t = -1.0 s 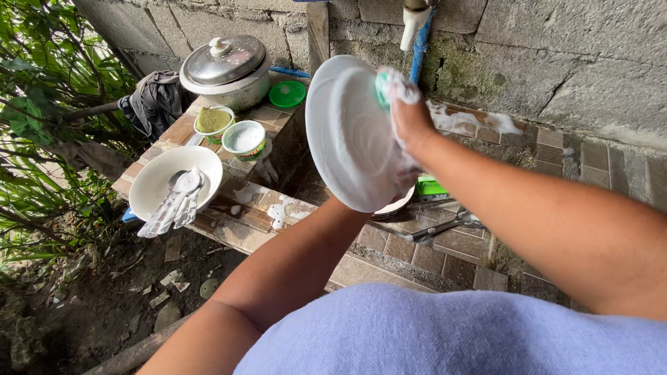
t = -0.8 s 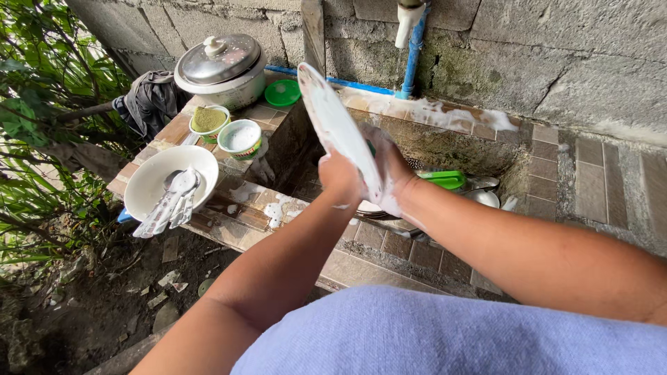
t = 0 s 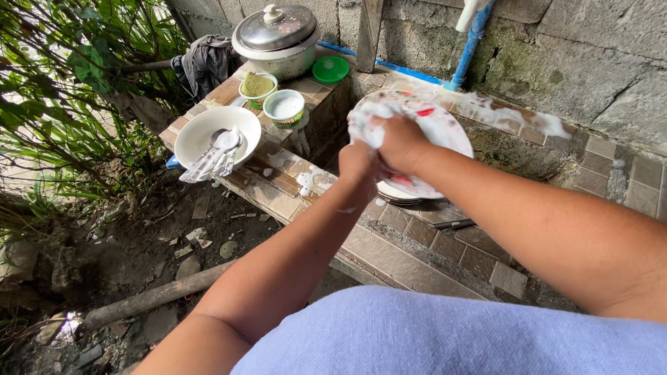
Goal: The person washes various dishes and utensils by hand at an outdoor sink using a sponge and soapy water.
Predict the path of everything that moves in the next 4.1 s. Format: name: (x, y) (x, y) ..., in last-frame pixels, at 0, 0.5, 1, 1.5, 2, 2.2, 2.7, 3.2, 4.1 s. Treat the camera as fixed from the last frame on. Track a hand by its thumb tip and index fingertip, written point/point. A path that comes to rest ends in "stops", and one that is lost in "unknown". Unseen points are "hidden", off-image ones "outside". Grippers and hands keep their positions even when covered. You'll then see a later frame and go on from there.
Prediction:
white floral-rimmed plate: (411, 144) (334, 159) (294, 182) (306, 189) (293, 187) stops
soapy green sponge: (367, 125) (371, 160) (418, 181) (407, 184) (450, 193) (480, 198) (507, 217) (494, 205) (373, 133)
cream dish with dark rim: (409, 172) (409, 172) (409, 172) (409, 172) (409, 172) (409, 172) (438, 168) (481, 142) (379, 102)
left hand: (362, 138)/(378, 148) (294, 155)/(304, 161) (275, 164)/(260, 181) (312, 166)/(297, 147) (399, 160)/(396, 145) (387, 170)/(374, 163) (362, 189)/(347, 185) (380, 153)/(367, 161) (318, 128)/(336, 134)
right hand: (362, 136)/(361, 124) (366, 169)/(362, 157) (414, 175)/(407, 184) (400, 178)/(390, 180) (448, 186)/(437, 184) (482, 192)/(471, 185) (507, 212)/(496, 207) (494, 201)/(479, 198) (369, 125)/(373, 125)

